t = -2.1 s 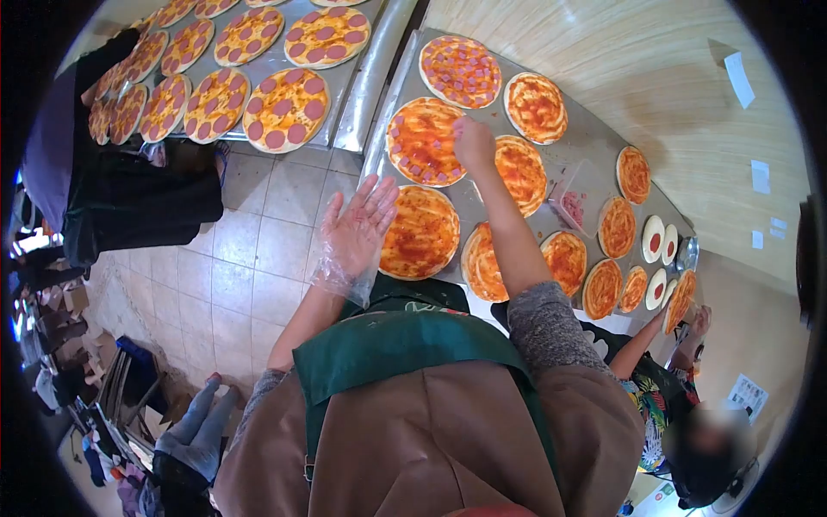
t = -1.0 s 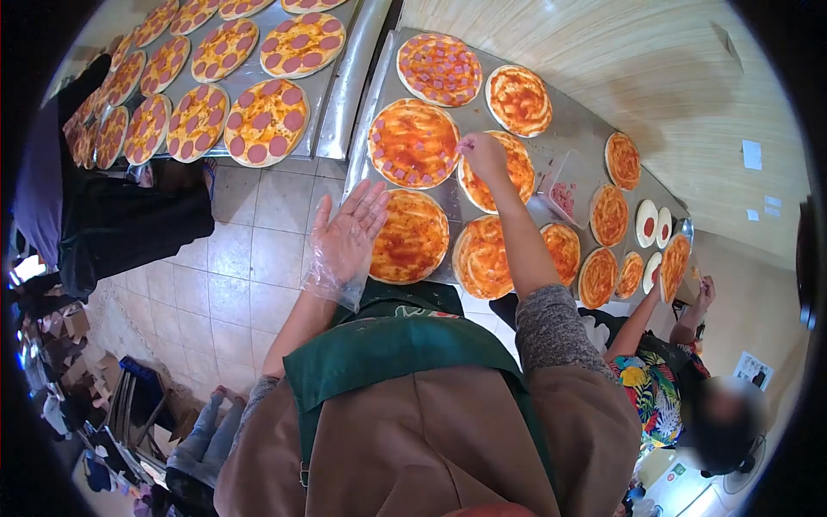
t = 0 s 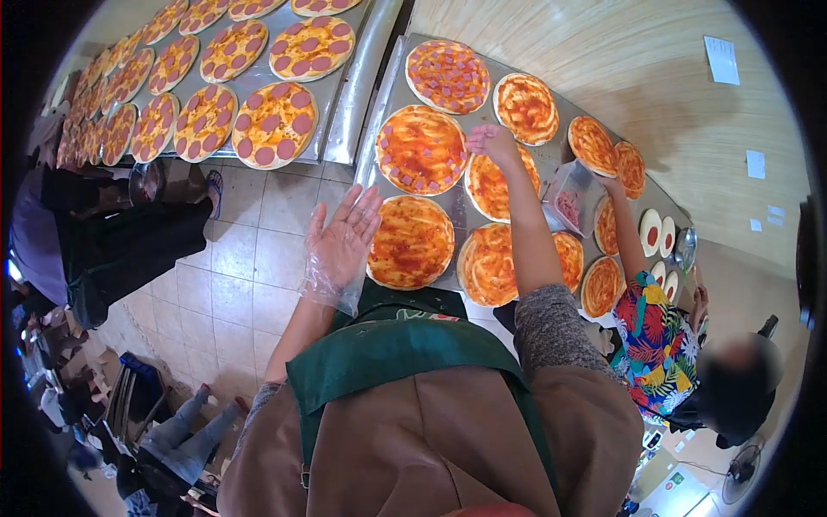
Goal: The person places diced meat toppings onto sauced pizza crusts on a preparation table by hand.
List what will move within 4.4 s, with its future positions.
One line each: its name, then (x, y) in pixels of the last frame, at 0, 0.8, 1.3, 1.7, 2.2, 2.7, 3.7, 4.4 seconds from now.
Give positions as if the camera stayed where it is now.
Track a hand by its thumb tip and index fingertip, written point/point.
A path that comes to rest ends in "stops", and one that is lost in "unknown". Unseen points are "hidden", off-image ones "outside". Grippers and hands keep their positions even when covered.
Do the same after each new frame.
pinch of diced pink meat: (474, 141) (466, 137) (467, 157) (461, 163) (439, 178) (420, 173) hidden hidden
right hand: (472, 135)/(471, 133) (462, 141)/(465, 141) (460, 167)/(467, 164) (454, 176)/(461, 171) (432, 185)/(443, 179) (413, 181)/(428, 174) (545, 202)/(556, 196) (587, 182)/(577, 196)

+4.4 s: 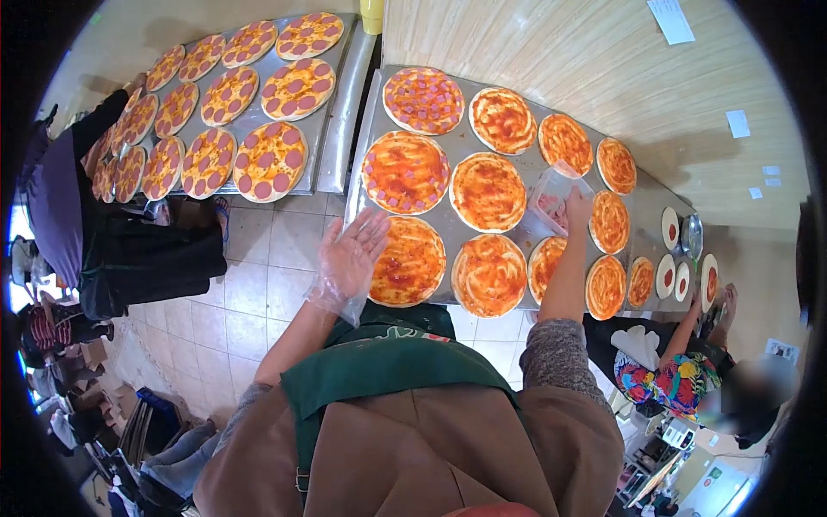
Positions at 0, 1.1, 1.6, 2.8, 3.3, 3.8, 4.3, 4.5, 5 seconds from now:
handful of diced pink meat: (563, 211) (394, 197) (382, 194) (378, 192) (340, 209) (333, 212) (333, 217) stops
left hand: (340, 219)/(373, 210) (378, 176)/(402, 163) (368, 173)/(383, 160) (365, 176)/(372, 167) (326, 199)/(334, 189) (319, 203)/(327, 193) (318, 208)/(326, 199) stops
right hand: (571, 180)/(564, 196) (395, 184)/(398, 177) (390, 171)/(388, 165) (402, 174)/(393, 169) (378, 142)/(382, 143) (380, 137)/(385, 134) (392, 129)/(394, 126) (390, 133)/(395, 130) (392, 126)/(399, 124)

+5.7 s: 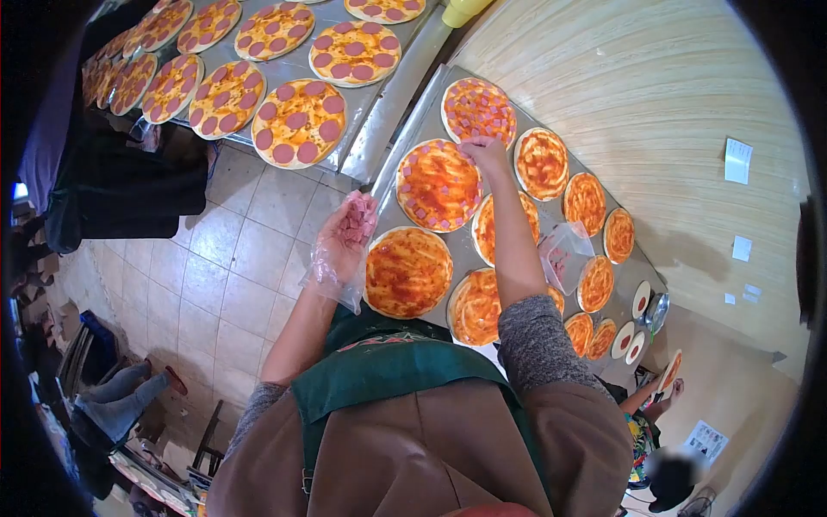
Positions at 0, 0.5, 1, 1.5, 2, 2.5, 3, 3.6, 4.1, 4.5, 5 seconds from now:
handful of diced pink meat: (357, 220) (354, 220) (359, 223) (358, 223) (361, 224) (370, 226) (392, 230) (385, 241) (367, 238) stops
left hand: (345, 204)/(357, 195) (342, 204)/(354, 195) (346, 207)/(358, 197) (346, 207)/(358, 197) (349, 207)/(363, 198) (356, 208)/(373, 200) (377, 207)/(399, 202) (379, 216)/(398, 211) (359, 217)/(379, 209) (351, 215)/(371, 206) (350, 216)/(371, 209)
right hand: (459, 146)/(462, 146) (460, 148)/(469, 144) (468, 153)/(470, 153) (472, 156)/(481, 159) (489, 168)/(491, 160) (478, 168)/(487, 162) (409, 215)/(410, 203) (470, 194)/(466, 192) (419, 187)/(427, 187) (435, 187)/(432, 185) (429, 202)/(435, 199)

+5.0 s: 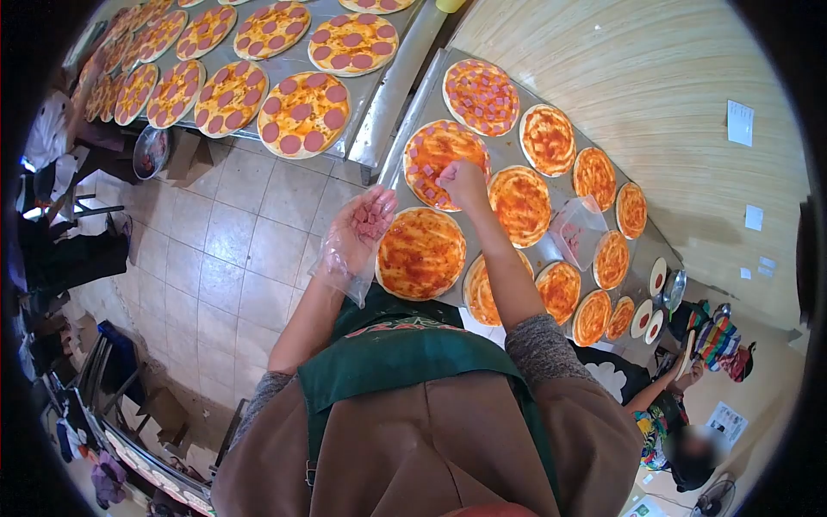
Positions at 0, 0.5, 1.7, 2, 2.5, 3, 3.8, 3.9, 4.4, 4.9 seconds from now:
handful of diced pink meat: (372, 220) (372, 223) (384, 228) (390, 230) (398, 232) (392, 231) (396, 232) (396, 233) (395, 219) (399, 218)
left hand: (359, 198)/(380, 190) (358, 200)/(378, 191) (369, 203)/(396, 196) (376, 204)/(401, 198) (391, 206)/(416, 202) (381, 205)/(406, 202) (384, 206)/(410, 202) (385, 206)/(411, 203) (378, 194)/(404, 180) (385, 193)/(411, 180)
right hand: (437, 182)/(444, 179) (442, 180)/(446, 178) (457, 185)/(460, 181) (407, 214)/(405, 203) (470, 191)/(471, 187) (469, 183)/(470, 182) (481, 166)/(485, 162) (484, 163)/(488, 159) (417, 219)/(420, 211) (433, 206)/(433, 204)

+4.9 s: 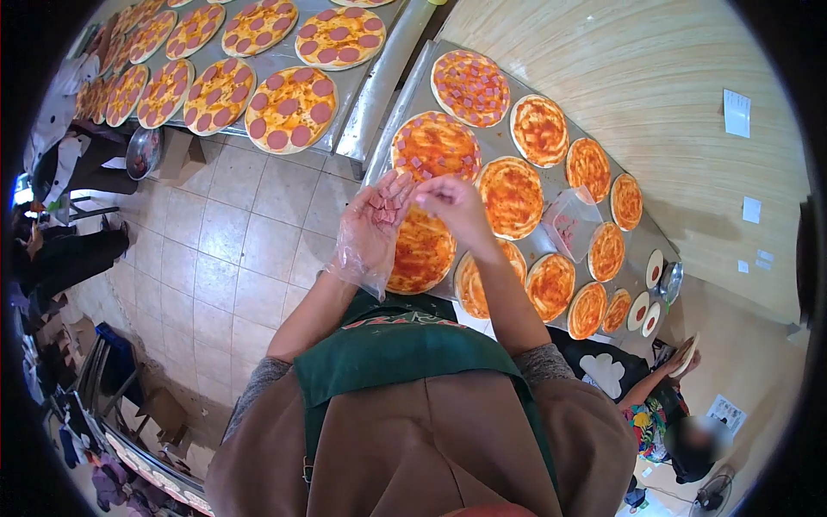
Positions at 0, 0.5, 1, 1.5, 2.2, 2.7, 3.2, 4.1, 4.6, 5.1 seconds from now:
handful of diced pink meat: (385, 211) (372, 210) (369, 211) (364, 211) (372, 212) (367, 212) (380, 209) (383, 204) (388, 201) (395, 201)
left hand: (370, 185)/(396, 172) (355, 187)/(381, 175) (352, 186)/(377, 174) (347, 188)/(372, 176) (353, 187)/(381, 175) (347, 187)/(375, 175) (367, 186)/(392, 177) (366, 181)/(393, 173) (379, 175)/(401, 169) (393, 178)/(407, 173)
right hand: (420, 198)/(419, 195) (467, 143)/(469, 144) (466, 131)/(465, 132) (462, 144)/(463, 144) (418, 145)/(423, 134) (448, 165)/(455, 156) (396, 184)/(398, 180) (389, 173)/(392, 165) (402, 171)/(398, 169) (402, 180)/(401, 172)

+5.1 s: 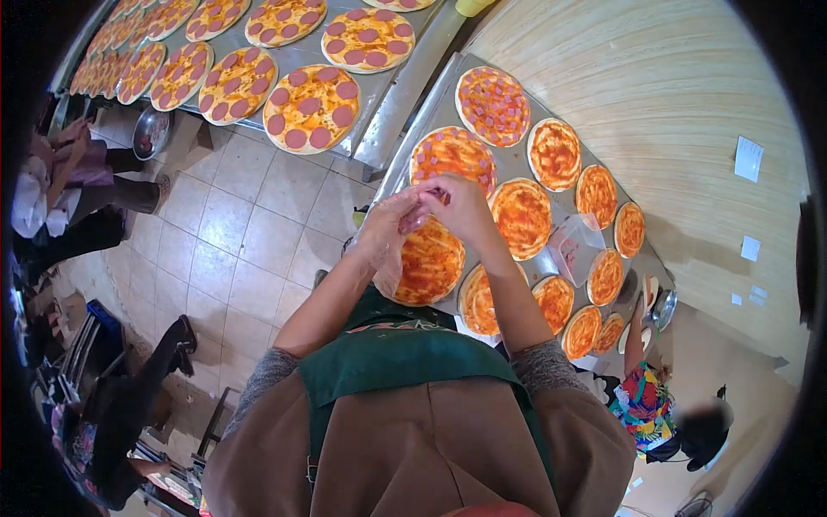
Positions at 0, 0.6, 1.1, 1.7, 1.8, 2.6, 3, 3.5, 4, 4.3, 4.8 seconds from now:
handful of diced pink meat: (413, 217) (411, 211) (404, 211) (395, 218) (394, 218) (407, 216) (410, 216) (414, 219) (414, 220) (407, 220) (407, 209)
left hand: (414, 194)/(427, 190) (411, 193)/(418, 190) (404, 191)/(410, 187) (396, 197)/(400, 194) (395, 195)/(400, 192) (407, 198)/(412, 192) (410, 195)/(414, 191) (412, 197)/(423, 193) (412, 197)/(427, 195) (405, 195)/(422, 192) (394, 184)/(419, 174)
right hand: (423, 198)/(423, 189) (425, 198)/(425, 189) (437, 176)/(436, 171) (454, 142)/(457, 141) (461, 140)/(461, 139) (419, 198)/(423, 194) (482, 154)/(482, 154) (469, 149)/(468, 144) (460, 171)/(457, 163) (450, 172)/(448, 168) (424, 200)/(428, 196)

